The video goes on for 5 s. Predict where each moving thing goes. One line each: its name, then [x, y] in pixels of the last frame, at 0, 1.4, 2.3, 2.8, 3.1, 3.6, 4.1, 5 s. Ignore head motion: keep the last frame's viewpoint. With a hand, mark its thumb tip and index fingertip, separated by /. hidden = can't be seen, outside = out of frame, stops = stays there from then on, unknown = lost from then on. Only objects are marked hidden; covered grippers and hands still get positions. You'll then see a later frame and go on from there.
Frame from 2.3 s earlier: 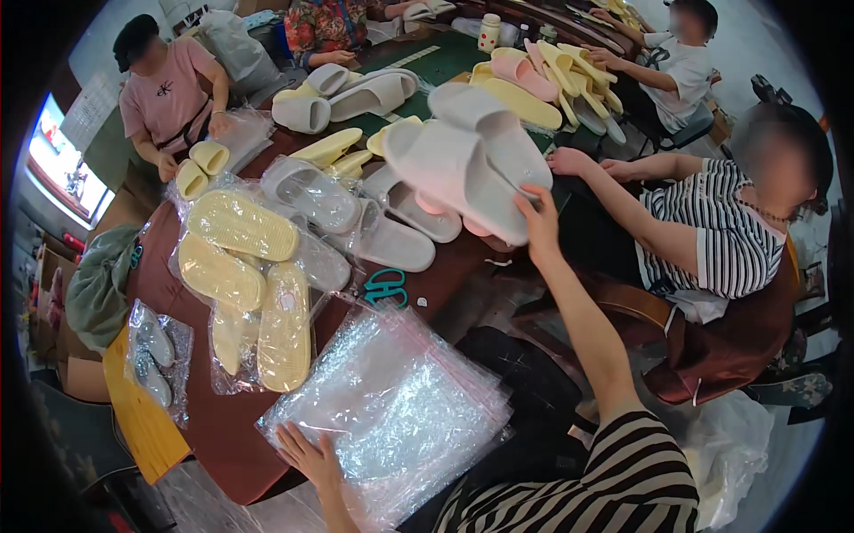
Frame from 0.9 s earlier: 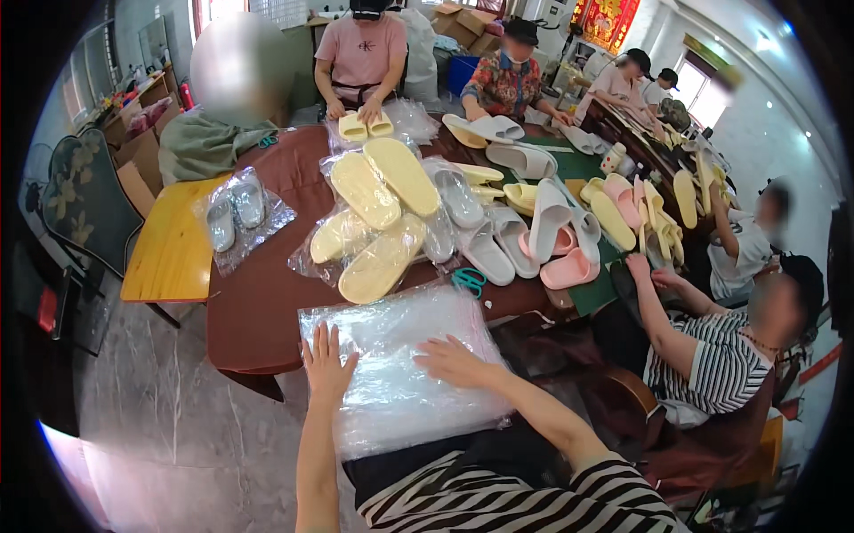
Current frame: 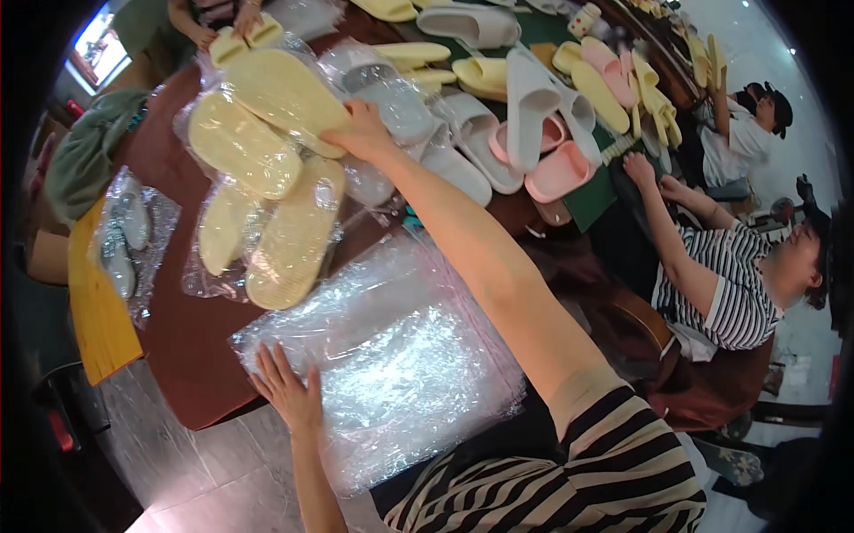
pair of yellow slippers: [267, 123] [343, 393] [348, 359] [354, 356] [357, 368] [364, 380] [448, 336] [393, 332]
clear plastic bag: [264, 120] [350, 387] [356, 366] [364, 354] [368, 358] [367, 354] stops
left hand: [313, 370]/[275, 346] [300, 366]/[276, 345] [286, 373]/[267, 352] [310, 376]/[278, 354] [306, 373]/[274, 352] stops
right hand: [319, 138]/[347, 107] [441, 400]/[399, 402] [452, 307]/[442, 294] [386, 294]/[383, 267] [403, 336]/[391, 296] [416, 375]/[381, 329] [499, 323]/[481, 292] [438, 334]/[428, 307]

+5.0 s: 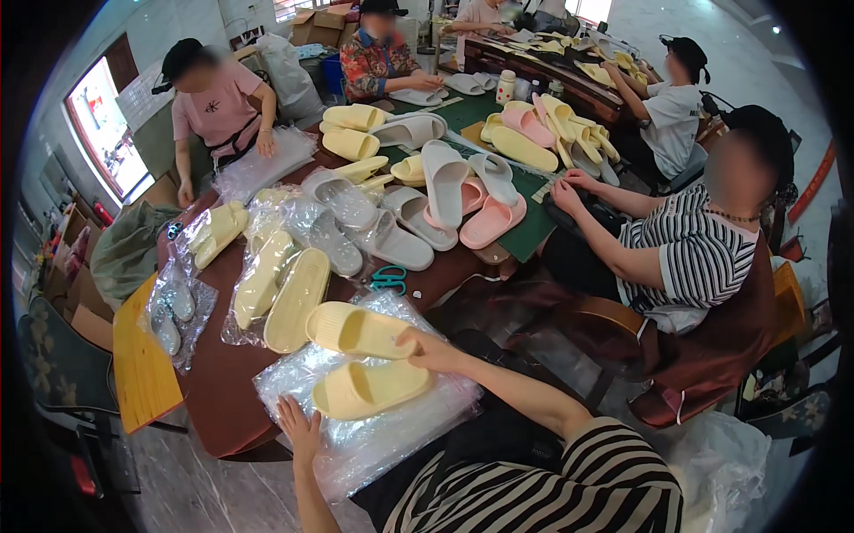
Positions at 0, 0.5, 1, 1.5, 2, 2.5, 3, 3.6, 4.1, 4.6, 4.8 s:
pair of yellow slippers: [367, 360] [381, 342] [446, 213] [443, 163] stops
left hand: [317, 416]/[288, 397] [321, 418]/[288, 398] [321, 421]/[288, 401] [322, 426]/[289, 404] [330, 422]/[294, 403] [322, 438]/[304, 419] [336, 467]/[325, 446] [322, 475]/[318, 460] [300, 398]/[281, 383] [307, 399]/[290, 380] [308, 399]/[291, 380]
right hand: [405, 361]/[394, 342] [422, 351]/[421, 336] [476, 248]/[487, 237] [456, 177]/[470, 171] [445, 206]/[455, 187] [333, 395]/[304, 389] [322, 402]/[295, 390] unknown

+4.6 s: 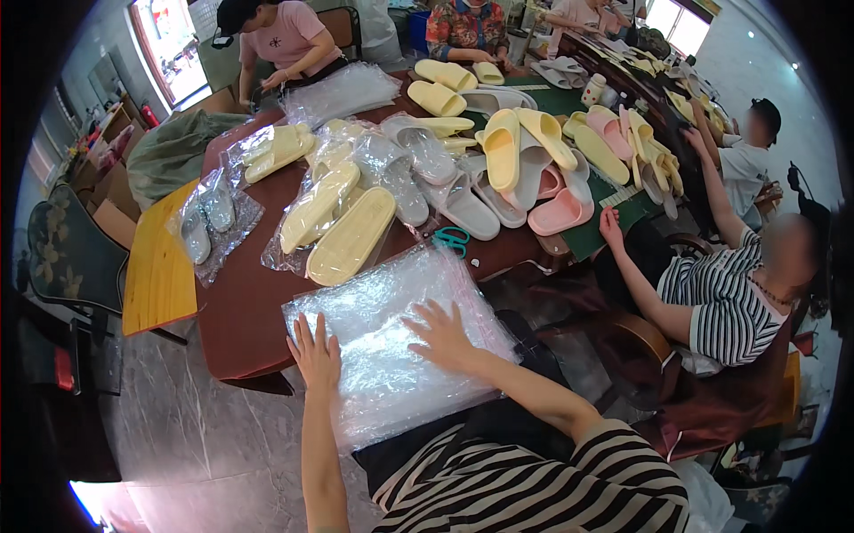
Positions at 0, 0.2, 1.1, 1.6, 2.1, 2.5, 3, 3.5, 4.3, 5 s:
yellow slipper: [319, 205] [319, 205] [289, 192] [304, 260] [363, 311] [370, 312] [375, 319] [373, 315] [380, 320] [494, 253]
yellow slipper: [351, 236] [351, 236] [311, 229] [283, 370] [392, 364] [398, 365] [397, 370] [405, 367] [407, 372] [507, 306]
clear plastic bag: [330, 221] [330, 221] [303, 212] [293, 294] [383, 337] [386, 338] [392, 341] [397, 339] [399, 346] [391, 342]
left hand: [333, 340]/[320, 316] [334, 340]/[321, 316] [333, 342]/[319, 318] [278, 327]/[278, 298] [308, 343]/[306, 332] [332, 344]/[309, 328] [335, 345]/[309, 331] [334, 348]/[321, 330] [334, 350]/[320, 333] [313, 377]/[301, 345]
right hand: [408, 358]/[398, 333] [418, 309]/[413, 290] [295, 201]/[298, 184] [352, 250]/[337, 231] [479, 259]/[472, 255] [453, 326]/[448, 324] [442, 327]/[439, 300] [484, 306]/[477, 297] [443, 342]/[420, 303] [548, 283]/[545, 271]

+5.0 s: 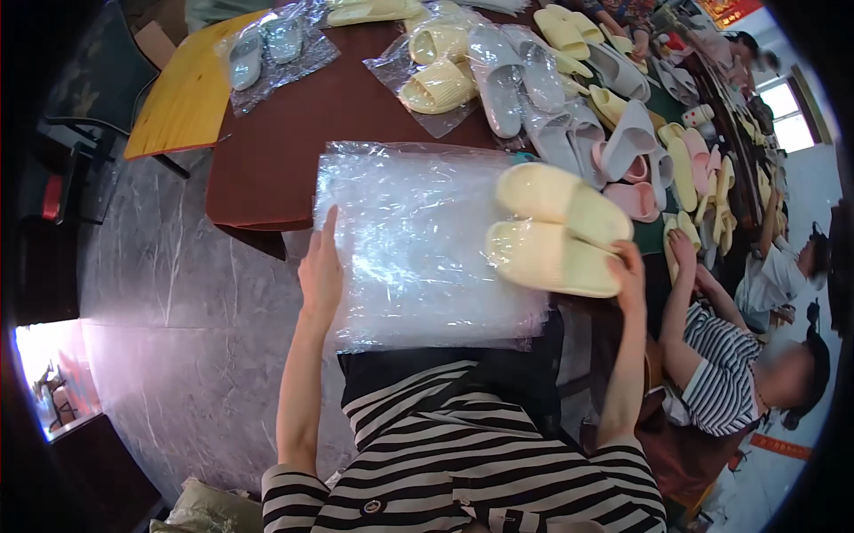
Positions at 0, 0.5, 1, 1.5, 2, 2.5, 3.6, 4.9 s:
yellow slipper: [563, 203] [421, 174] [423, 201] stops
yellow slipper: [555, 260] [432, 253] [437, 265] [428, 257] stops
teal-handled scissors: [530, 169] [530, 169] [530, 169] [530, 169] [530, 169] [530, 169] [528, 171] [475, 239]
left hand: [328, 250]/[331, 209] [331, 242]/[322, 211] [409, 234]/[411, 191] [417, 239]/[421, 204] [423, 238]/[427, 206] [426, 239]/[428, 209] [427, 243]/[422, 219] [445, 238]/[443, 233]
right hand: [604, 260]/[606, 246] [486, 226]/[483, 208] [464, 246]/[459, 226] [549, 198]/[549, 195] [475, 210]/[475, 207] [470, 210]/[472, 208] [544, 182]/[550, 180] [483, 254]/[494, 230]

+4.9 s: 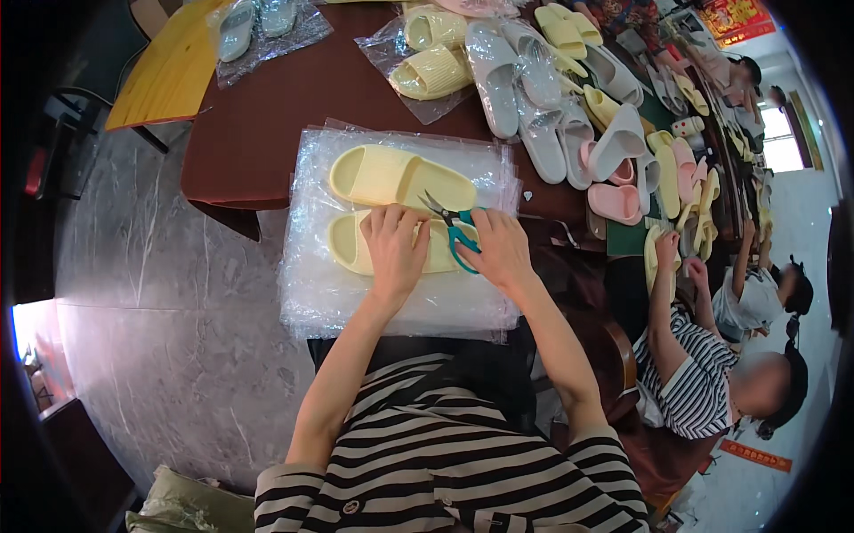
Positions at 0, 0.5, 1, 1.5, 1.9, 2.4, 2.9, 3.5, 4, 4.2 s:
yellow slipper: [400, 180] [400, 180] [400, 180] [400, 180] [400, 180] [399, 174] [502, 258] [437, 229] [502, 215] [609, 176]
yellow slipper: [403, 244] [403, 244] [403, 244] [403, 244] [403, 244] [395, 243] [399, 239] [389, 239] [469, 169] [596, 142]
teal-handled scissors: [455, 229] [541, 194] [516, 159] stops
left hand: [425, 226]/[423, 220] [443, 250]/[447, 245] [506, 301]/[522, 291] [515, 282]/[533, 251] [348, 243]/[357, 223] [332, 253]/[327, 224] [333, 239]/[327, 227] [324, 231]/[328, 210] [325, 221]/[314, 195] [331, 239]/[321, 200]
right hand: [462, 245]/[476, 221] [542, 201]/[553, 189] [520, 241]/[505, 225] [562, 302]/[551, 301] [527, 333]/[526, 323] [393, 168]/[391, 165] [505, 261]/[527, 255] [419, 256]/[439, 247] [534, 214]/[535, 223] [634, 172]/[625, 184]

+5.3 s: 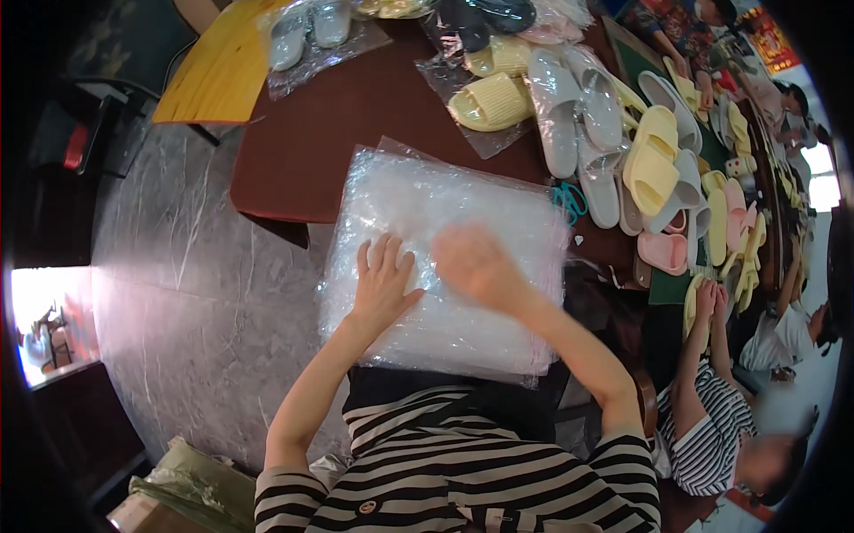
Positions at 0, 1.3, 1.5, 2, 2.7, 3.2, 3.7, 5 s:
bagged pair of gray slippers: hidden [575, 101] [574, 96] [586, 75] [450, 261] [449, 268] [448, 260] [463, 252]
left hand: [421, 292]/[409, 261] [423, 233]/[420, 200] [425, 236]/[422, 203] [425, 236]/[421, 199] [354, 206]/[370, 207] [360, 229]/[357, 209] [368, 243]/[359, 212] [339, 260]/[347, 230]
right hand: [452, 272]/[436, 255] [535, 160]/[555, 142] [539, 149]/[573, 121] [604, 107]/[608, 87] [495, 336]/[480, 320] [563, 290]/[559, 278] [514, 257]/[530, 251] [536, 276]/[527, 256]

